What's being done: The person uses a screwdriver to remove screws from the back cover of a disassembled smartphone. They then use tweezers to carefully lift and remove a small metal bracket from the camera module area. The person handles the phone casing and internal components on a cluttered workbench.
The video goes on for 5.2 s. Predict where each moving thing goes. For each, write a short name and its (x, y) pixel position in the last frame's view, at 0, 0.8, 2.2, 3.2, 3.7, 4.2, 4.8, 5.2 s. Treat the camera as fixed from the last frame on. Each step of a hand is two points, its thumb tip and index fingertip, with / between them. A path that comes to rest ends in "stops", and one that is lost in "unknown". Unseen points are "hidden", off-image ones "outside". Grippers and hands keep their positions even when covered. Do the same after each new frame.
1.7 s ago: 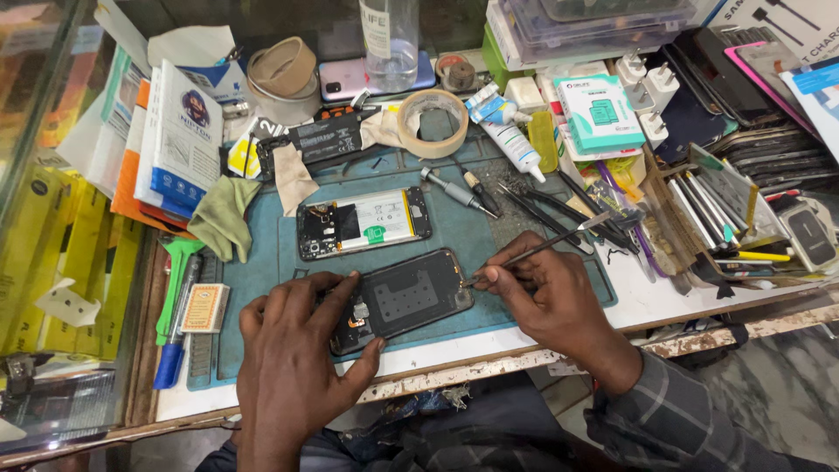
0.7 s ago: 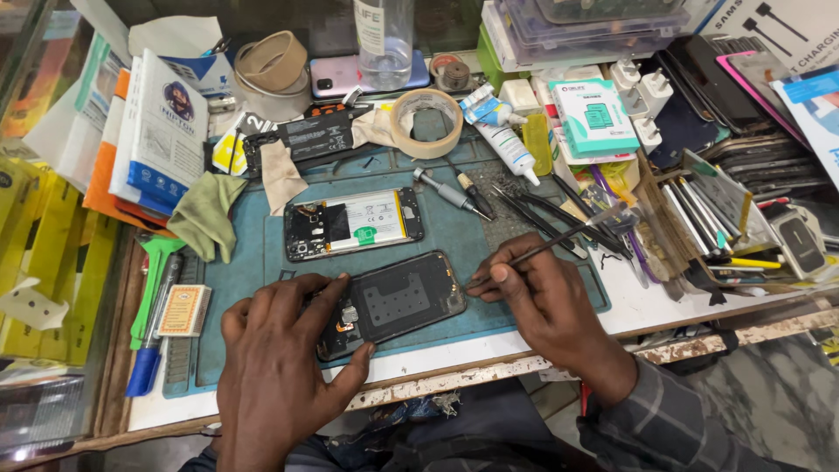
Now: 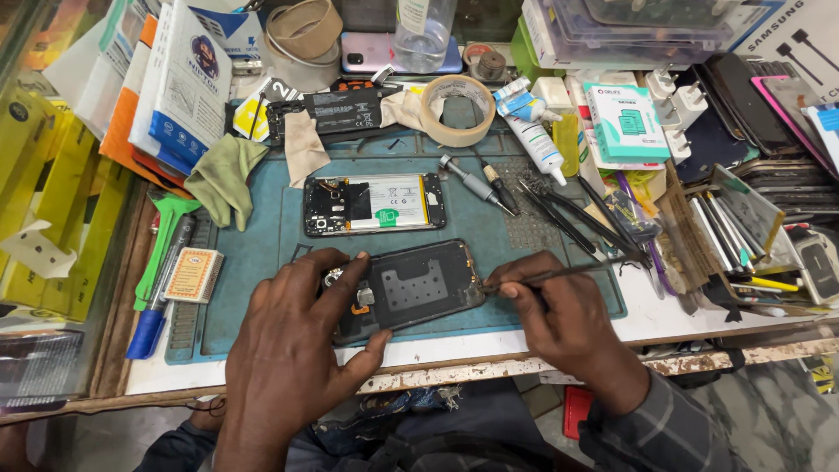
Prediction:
long metal pry tool: (564, 271) (570, 264) (566, 283) (569, 279) (572, 315) (539, 338) (524, 339) (503, 346)
left hand: (382, 336)/(358, 260) (384, 340)/(358, 261) (398, 356)/(369, 270) (400, 357)/(367, 260) (355, 376)/(297, 281) (360, 362)/(315, 274) stops
right hand: (505, 284)/(510, 283) (507, 284)/(515, 278) (506, 290)/(512, 282) (508, 286)/(510, 276) (497, 307)/(507, 295) (489, 309)/(507, 297) (478, 315)/(482, 303) (459, 323)/(463, 310)

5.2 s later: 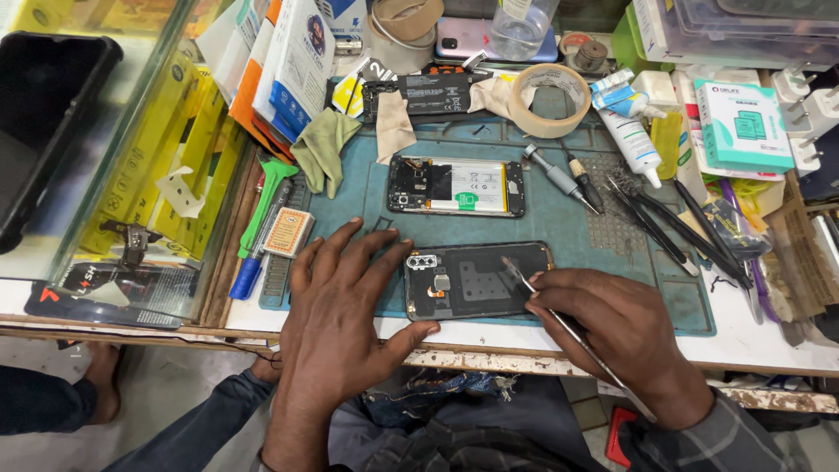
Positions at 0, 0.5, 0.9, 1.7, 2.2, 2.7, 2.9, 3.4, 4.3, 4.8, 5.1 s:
long metal pry tool: (579, 338) (578, 348) (513, 346) (521, 353) (527, 346) (522, 349) (519, 351) (511, 362) (512, 358) (498, 376) (508, 368)
right hand: (533, 309)/(541, 297) (525, 328)/(533, 312) (464, 347)/(465, 330) (463, 350)/(474, 337) (471, 346)/(477, 332) (465, 346)/(476, 333) (465, 348)/(471, 334) (459, 347)/(467, 333) (460, 348)/(462, 331) (461, 355)/(459, 342) (459, 347)/(471, 335)

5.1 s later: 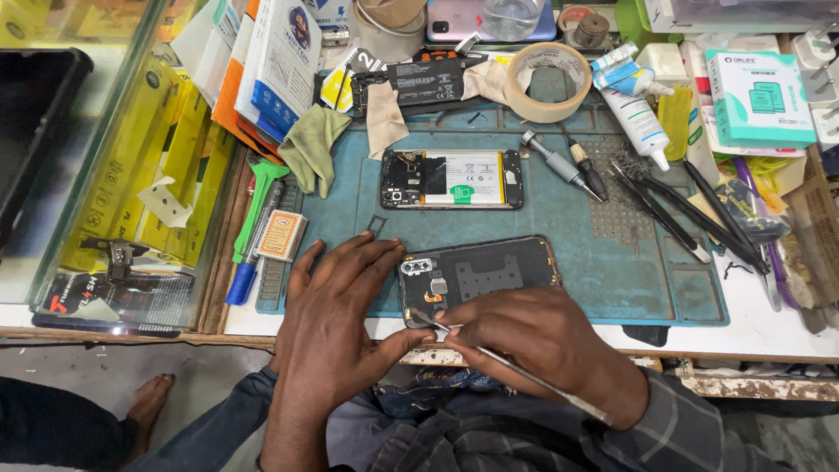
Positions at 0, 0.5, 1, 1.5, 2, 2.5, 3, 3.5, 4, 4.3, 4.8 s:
long metal pry tool: (511, 367) (536, 343) (595, 255) stops
right hand: (456, 351)/(467, 340) (490, 327)/(487, 302) (588, 271)/(611, 265) (657, 250)/(676, 238) (672, 248)/(676, 237) outside (818, 260)/(790, 234) (763, 248)/(795, 211) (632, 272)/(617, 237) (480, 312)/(470, 287) (469, 311)/(465, 293)

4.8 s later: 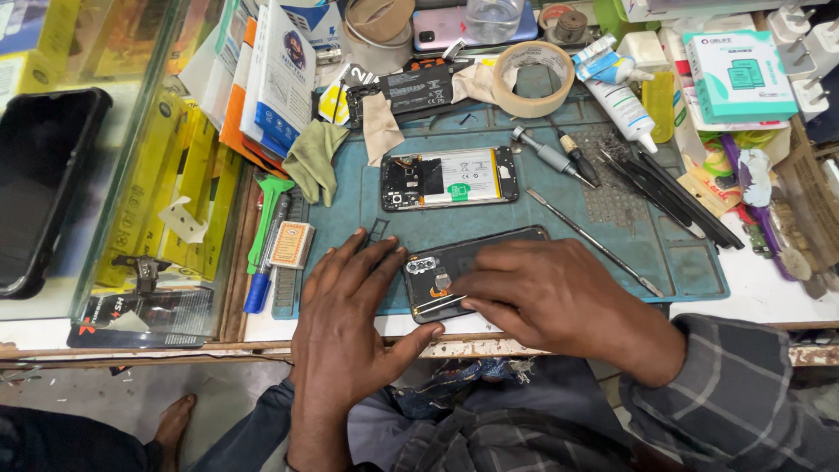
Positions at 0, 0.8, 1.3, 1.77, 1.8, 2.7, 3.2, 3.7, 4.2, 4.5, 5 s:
silver tweezers: (456, 298) (450, 300) (457, 292) (430, 323) (428, 323) (416, 310) (449, 308) (440, 311) (439, 310) (437, 312) (448, 303)
right hand: (468, 308)/(463, 291) (461, 309)/(459, 293) (460, 301)/(460, 286) (439, 330)/(428, 312) (441, 330)/(428, 312) (428, 329)/(433, 301) (466, 316)/(441, 293) (460, 318)/(446, 305) (468, 319)/(443, 302) (453, 324)/(444, 305) (447, 317)/(452, 297)

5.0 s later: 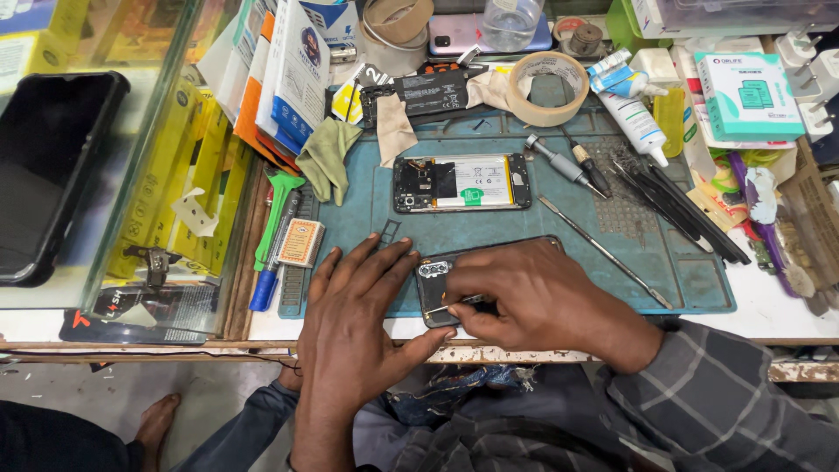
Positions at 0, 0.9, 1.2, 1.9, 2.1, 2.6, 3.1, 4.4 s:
silver tweezers: (459, 303) (463, 305) (471, 298) (677, 250) (674, 249) (650, 242) stops
black tweezers: (662, 210) (662, 210) (662, 210) (662, 210) (662, 210) (662, 192) (710, 201) (462, 313)
right hand: (458, 317)/(462, 298) (460, 321)/(477, 298) (460, 311)/(471, 295) (639, 258)/(643, 242) (635, 256)/(641, 241) (647, 208)/(660, 188) (648, 214)/(666, 168) (475, 323)/(468, 302)

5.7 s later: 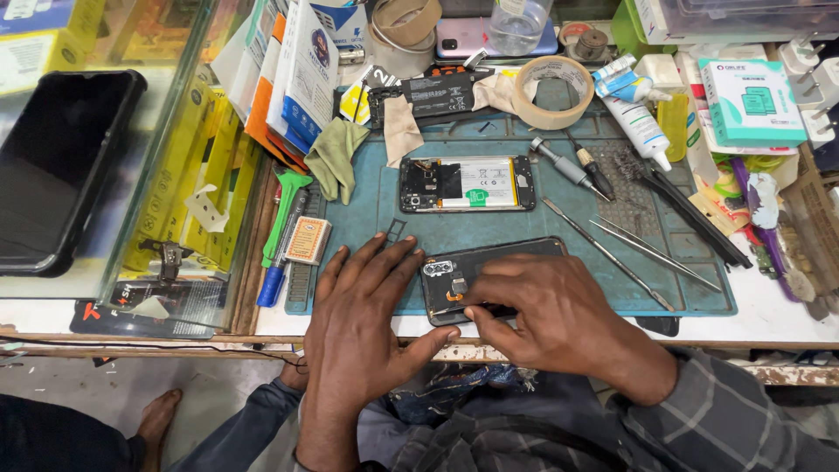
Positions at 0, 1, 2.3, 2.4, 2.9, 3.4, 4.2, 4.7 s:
long metal pry tool: (608, 254) (608, 254) (669, 275) (604, 295) (545, 331) (539, 340) (537, 347) (529, 362)
black tweezers: (478, 309) (486, 306) (685, 215) stops
right hand: (471, 316)/(479, 307) (480, 311)/(479, 299) (639, 256)/(645, 251) (577, 298)/(588, 293) (494, 333)/(493, 318) (493, 344)/(499, 329) (491, 348)/(500, 333) (490, 354)/(493, 344)

